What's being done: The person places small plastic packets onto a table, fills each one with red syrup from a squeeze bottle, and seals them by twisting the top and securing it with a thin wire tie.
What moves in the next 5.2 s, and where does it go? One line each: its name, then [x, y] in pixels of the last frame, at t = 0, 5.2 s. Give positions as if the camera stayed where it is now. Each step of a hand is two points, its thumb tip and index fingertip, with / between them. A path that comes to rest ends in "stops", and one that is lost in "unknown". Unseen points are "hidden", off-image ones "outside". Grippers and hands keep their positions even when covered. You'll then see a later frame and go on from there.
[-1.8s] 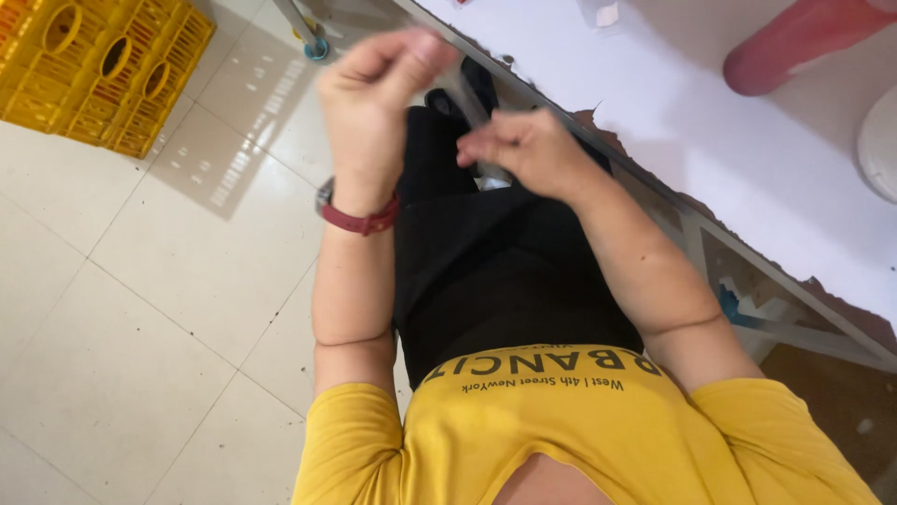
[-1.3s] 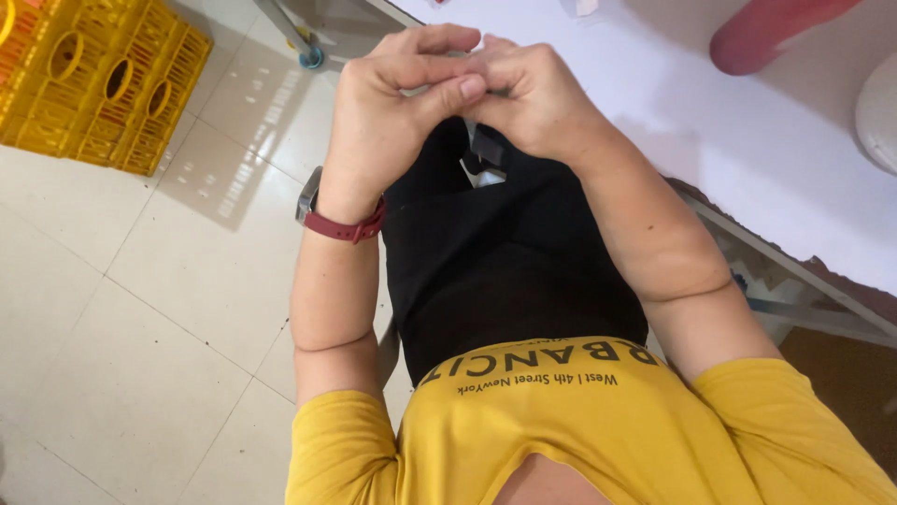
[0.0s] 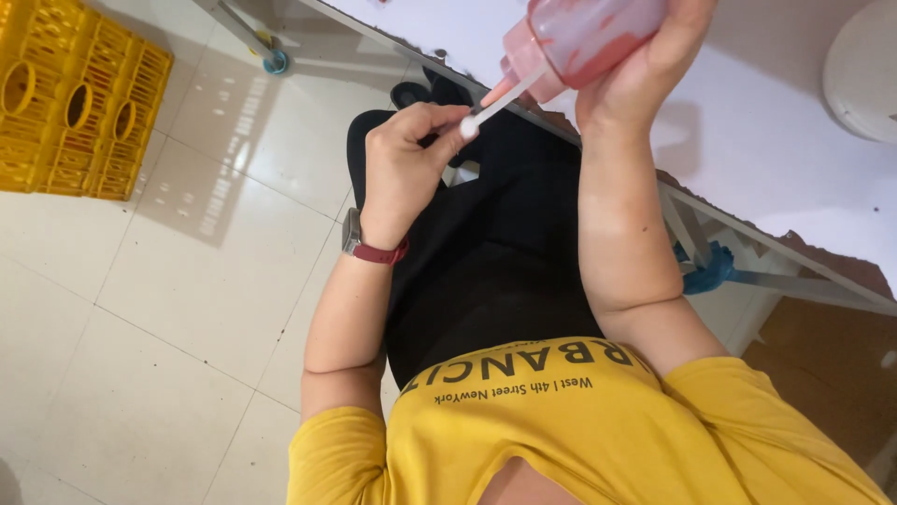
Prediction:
left hand: [469, 128]/[461, 110] [469, 124]/[454, 58]

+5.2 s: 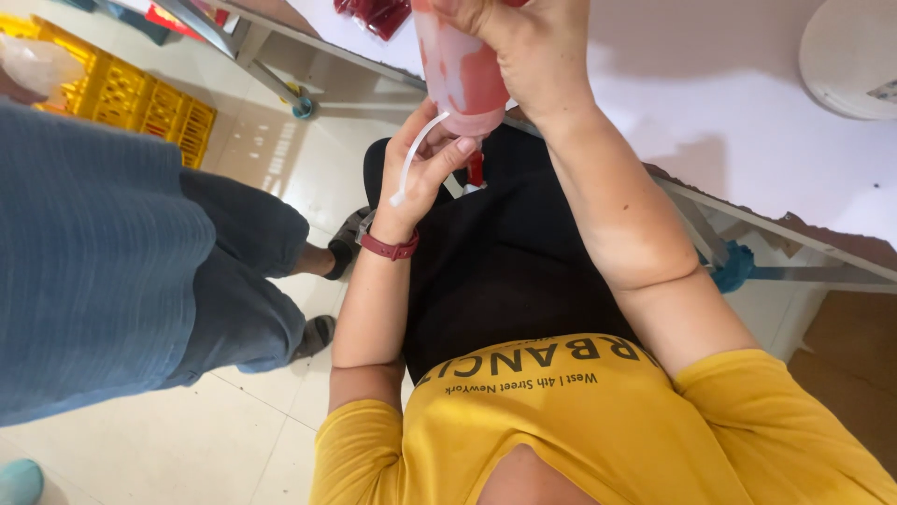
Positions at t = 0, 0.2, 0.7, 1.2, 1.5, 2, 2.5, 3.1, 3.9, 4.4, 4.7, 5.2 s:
red syrup squeeze bottle: [462, 63] [480, 43] outside outside outside stops
small clear plastic packet: [475, 168] [476, 165] [442, 142] [432, 132] [445, 134] [475, 176] [491, 166] [438, 149] [489, 173] [487, 173] [477, 115] [452, 119]
left hand: [469, 140]/[453, 85] [465, 138]/[450, 85] [420, 126]/[394, 67] [408, 104]/[376, 47] [431, 107]/[410, 62] [472, 141]/[501, 139] [465, 140]/[484, 144] [423, 138]/[429, 134] [493, 153]/[499, 147] [454, 182]/[461, 180] [452, 146]/[468, 144] [425, 135]/[454, 127]
right hand: outside outside outside outside [556, 16]/[507, 12] [470, 50]/[461, 67] [500, 1]/[473, 33] [458, 143]/[440, 143] [497, 218]/[484, 210] [561, 176]/[555, 161] [479, 183]/[489, 133] [445, 157]/[448, 136]

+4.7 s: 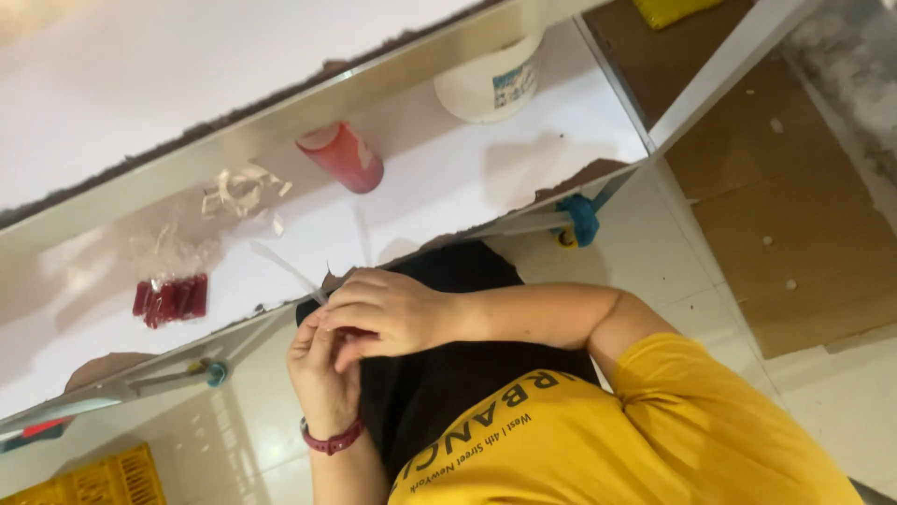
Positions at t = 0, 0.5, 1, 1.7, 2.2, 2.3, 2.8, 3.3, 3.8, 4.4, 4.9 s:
small clear plastic packet: [320, 297] [308, 308] [331, 315] [371, 354] [366, 335] [374, 338] [380, 321] [375, 325] [391, 328] [346, 281] [360, 313]
left hand: [326, 322]/[338, 310] [303, 328]/[321, 304] [336, 323]/[346, 317] [363, 337]/[368, 343] [401, 306]/[384, 315] [408, 306]/[389, 313] [388, 273]/[382, 269] [387, 268]/[382, 253] [382, 266]/[386, 253] [359, 266]/[366, 262] [373, 258]/[382, 261]
right hand: [347, 348]/[325, 314] [321, 340]/[312, 325] [347, 325]/[341, 313] [398, 333]/[402, 336] [402, 247]/[403, 267] [410, 223]/[411, 244] [428, 230]/[424, 233] [401, 246]/[401, 239] [388, 270]/[389, 267] [371, 274]/[370, 270] [393, 225]/[389, 234]

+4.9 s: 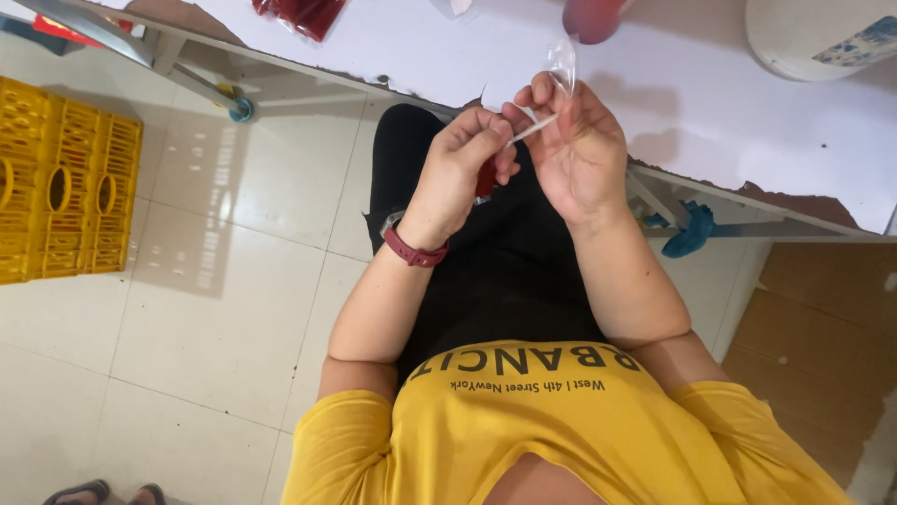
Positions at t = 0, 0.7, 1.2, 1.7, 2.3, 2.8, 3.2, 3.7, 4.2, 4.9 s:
small clear plastic packet: [486, 177] [498, 190] [559, 156] [672, 61] [581, 188] stops
small clear plastic packet: hidden hidden hidden hidden [427, 37] [522, 143] [515, 146] [551, 170] [426, 113] [402, 102]
left hand: [501, 124]/[505, 134] [518, 155]/[528, 164] [558, 156]/[565, 157] outside outside [504, 101]/[536, 104] [516, 103]/[538, 105] [542, 130]/[562, 140] [393, 103]/[411, 93] [380, 86]/[387, 69]
right hand: [573, 105]/[556, 111] [611, 69]/[589, 87] [691, 51]/[684, 68] [762, 6]/outside [638, 87]/[698, 37] [520, 28]/[500, 37] [527, 29]/[511, 44] outside [441, 97]/[434, 114] [423, 74]/[390, 94]

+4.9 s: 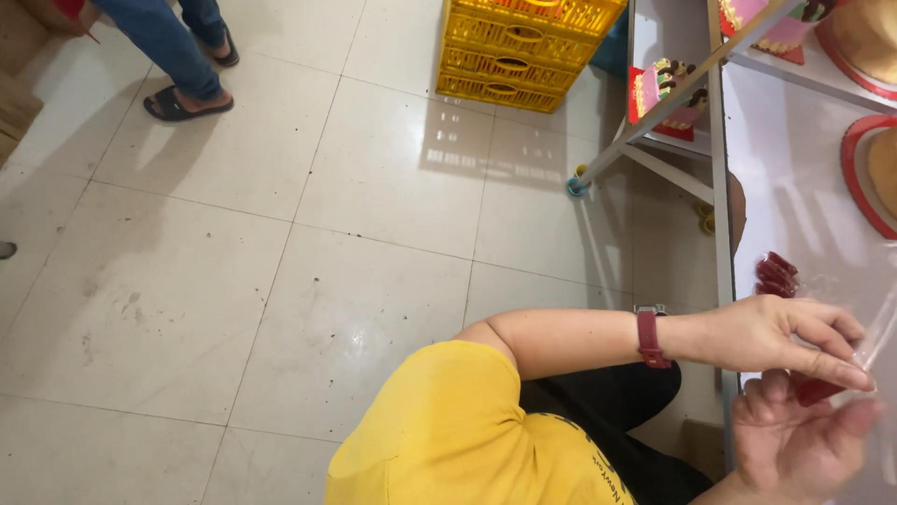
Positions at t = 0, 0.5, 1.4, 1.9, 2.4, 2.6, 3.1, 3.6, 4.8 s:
small clear plastic packet: [819, 389] [839, 414] [780, 430] [764, 461] [824, 392] [828, 441] [788, 424] [842, 447] [793, 490]
left hand: [837, 374]/[846, 375] [853, 400]/[860, 404] [838, 437]/[843, 435] [822, 465]/[813, 471] [829, 384]/[832, 386] [851, 417]/[860, 426] [818, 413]/[828, 419] [824, 447]/[824, 445] [796, 479]/[807, 454]
right hand: [861, 411]/[827, 379] [880, 426]/[832, 409] [794, 447]/[797, 432] outside outside [792, 437]/[862, 460] [813, 423]/[821, 430] [824, 455]/[831, 447] outside

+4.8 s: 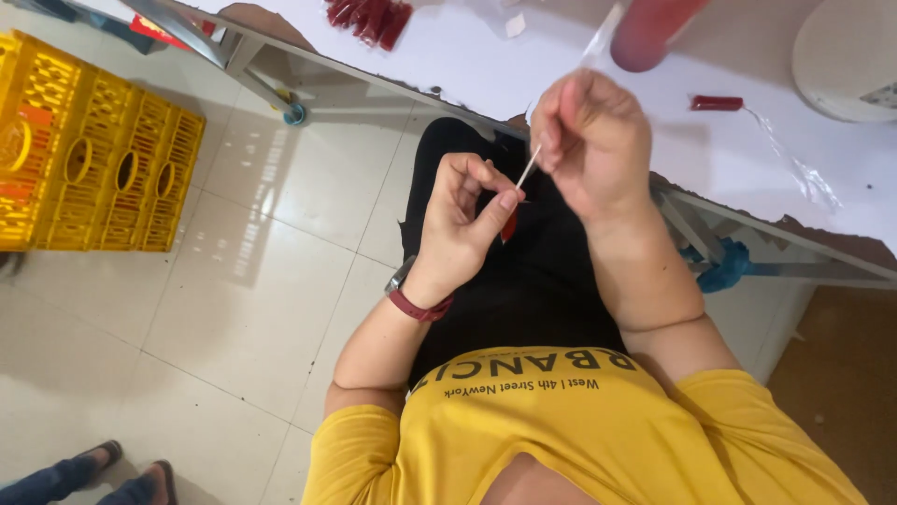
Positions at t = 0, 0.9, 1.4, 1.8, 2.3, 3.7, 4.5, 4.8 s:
small clear plastic packet: [509, 220] [478, 187] [511, 160] [492, 134] [447, 148] [500, 177] [454, 188] [454, 194]
left hand: [510, 197]/[487, 182] [482, 138]/[486, 124] [484, 127]/[480, 111] [482, 130]/[465, 112] [443, 142]/[438, 116] [482, 135]/[468, 122] [459, 137]/[479, 124] [454, 146]/[476, 137]
right hand: [579, 81]/[563, 113] [530, 119]/[507, 128] [491, 141]/[506, 131] [493, 144]/[500, 129] [452, 154]/[449, 141] [498, 145]/[499, 144] [482, 147]/[483, 154] [511, 110]/[507, 114]

